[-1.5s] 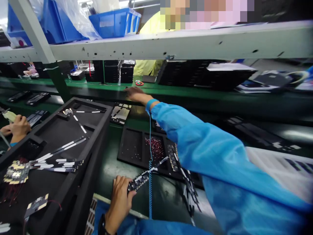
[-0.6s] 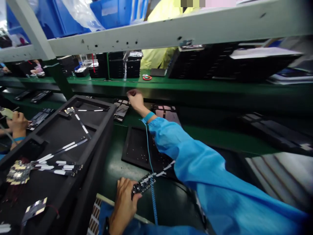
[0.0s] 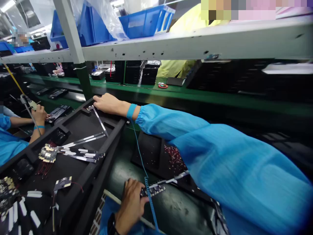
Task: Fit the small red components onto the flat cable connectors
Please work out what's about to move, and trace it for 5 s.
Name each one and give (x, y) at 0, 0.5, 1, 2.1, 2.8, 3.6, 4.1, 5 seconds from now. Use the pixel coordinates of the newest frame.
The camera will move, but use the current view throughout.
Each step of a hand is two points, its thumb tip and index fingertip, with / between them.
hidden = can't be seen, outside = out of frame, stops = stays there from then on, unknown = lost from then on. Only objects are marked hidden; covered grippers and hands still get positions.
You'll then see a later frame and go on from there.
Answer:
flat cable with small connector board: (99, 119) (101, 115) (101, 108) (191, 119) (159, 119) stops
flat cable with small connector board: hidden hidden (111, 105) (220, 120) (277, 141) (232, 137) stops
left hand: (143, 199)/(147, 191) (142, 198)/(146, 190) (143, 197)/(146, 190) (204, 102)/(196, 104) (152, 120)/(152, 121) (149, 162)/(146, 157) (139, 194)/(140, 187) (139, 178)/(135, 176)
right hand: (98, 104)/(98, 106) (100, 96)/(96, 97) (108, 90)/(107, 90) (219, 103)/(230, 97) (267, 145)/(262, 142) (260, 127)/(260, 127) (164, 211)/(155, 199) (180, 218)/(164, 205)

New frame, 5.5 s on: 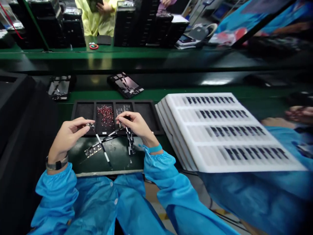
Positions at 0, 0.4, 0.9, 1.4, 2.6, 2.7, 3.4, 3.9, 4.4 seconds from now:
flat cable with small connector board: (100, 142) (114, 135) (112, 138) (110, 139) (96, 117) (90, 113) (84, 104) (97, 113) (104, 117)
left hand: (91, 127)/(95, 123) (109, 123)/(110, 121) (110, 126)/(111, 125) (109, 127)/(111, 126) (86, 112)/(86, 107) (77, 108)/(74, 103) (80, 112)/(78, 106) (99, 118)/(95, 117) (108, 121)/(102, 120)
right hand: (118, 118)/(117, 120) (114, 124)/(113, 127) (112, 126)/(113, 129) (110, 126)/(113, 130) (112, 122)/(110, 119) (110, 124)/(108, 122) (108, 125)/(110, 125) (108, 126)/(110, 128) (109, 126)/(108, 128)

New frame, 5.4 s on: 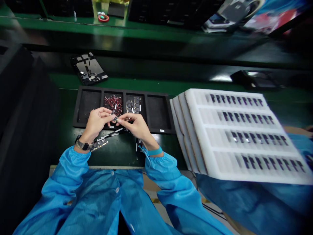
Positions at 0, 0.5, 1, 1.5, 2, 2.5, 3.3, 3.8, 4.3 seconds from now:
flat cable with small connector board: (114, 112) (110, 106) (85, 98) stops
flat cable with small connector board: hidden hidden hidden hidden hidden (93, 161) (111, 140) (110, 141) (108, 144)
left hand: (119, 116)/(112, 114) (112, 110)/(105, 109) (81, 106)/(77, 101) (89, 151)/(89, 147) (89, 148)/(85, 146) (92, 142)/(95, 138) (113, 125)/(112, 123) (112, 127)/(113, 125) (113, 130)/(114, 128)
right hand: (116, 120)/(117, 122) (122, 116)/(121, 113) (123, 116)/(124, 115) (110, 146)/(108, 148) (103, 152)/(101, 155) (118, 134)/(119, 134) (116, 129)/(114, 130) (113, 130)/(114, 133) (114, 133)/(115, 135)

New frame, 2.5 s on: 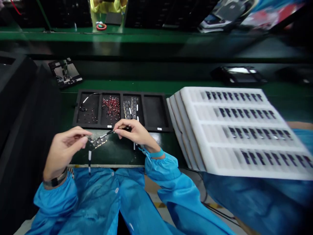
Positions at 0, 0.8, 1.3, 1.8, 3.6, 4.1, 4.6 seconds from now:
flat cable with small connector board: (90, 155) (109, 138) (107, 139) (106, 142) (96, 119) (96, 98) (103, 111)
left hand: (89, 137)/(91, 134) (110, 123)/(110, 122) (109, 126)/(110, 124) (110, 128)/(111, 127) (85, 113)/(84, 109) (88, 113)/(84, 107) (105, 118)/(100, 116)
right hand: (114, 131)/(115, 131) (114, 127)/(112, 128) (110, 128)/(112, 131) (111, 131)/(113, 134) (113, 117)/(112, 118) (114, 111)/(114, 113) (106, 121)/(107, 123)

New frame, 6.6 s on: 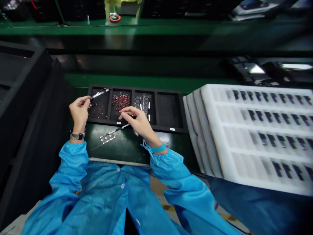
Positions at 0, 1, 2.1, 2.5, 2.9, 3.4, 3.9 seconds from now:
flat cable with small connector board: (98, 95) (100, 104) stops
flat cable with small connector board: hidden hidden (88, 123) (102, 130) (111, 128) stops
left hand: (89, 100)/(89, 98) (100, 138)/(101, 133) (88, 127)/(86, 119) (95, 133)/(96, 127) (114, 132)/(112, 129) (115, 129)/(113, 126) (113, 128)/(112, 125)
right hand: (121, 113)/(121, 113) (113, 142)/(106, 142) (118, 130)/(118, 130) (119, 126)/(118, 129) (117, 131)/(116, 132) stops

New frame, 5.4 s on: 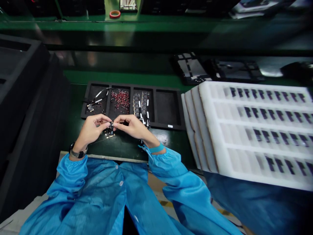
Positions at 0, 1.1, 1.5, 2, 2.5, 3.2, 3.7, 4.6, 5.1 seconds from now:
flat cable with small connector board: (112, 125) (93, 117) (88, 122) (92, 120) (97, 105) (116, 106) (114, 106) (117, 106) (150, 53)
left hand: (112, 124)/(111, 122) (87, 118)/(85, 111) (76, 124)/(75, 119) (79, 123)/(76, 119) (96, 112)/(89, 106) (117, 113)/(111, 111) (119, 114)/(111, 111) (121, 114)/(114, 112) (148, 58)/(150, 58)
right hand: (112, 125)/(113, 128) (121, 108)/(117, 107) (120, 110)/(117, 110) (121, 112)/(121, 114) (116, 113)/(114, 115) (119, 116)/(119, 119) (119, 115)/(119, 118) (120, 116)/(120, 117) (158, 98)/(154, 98)

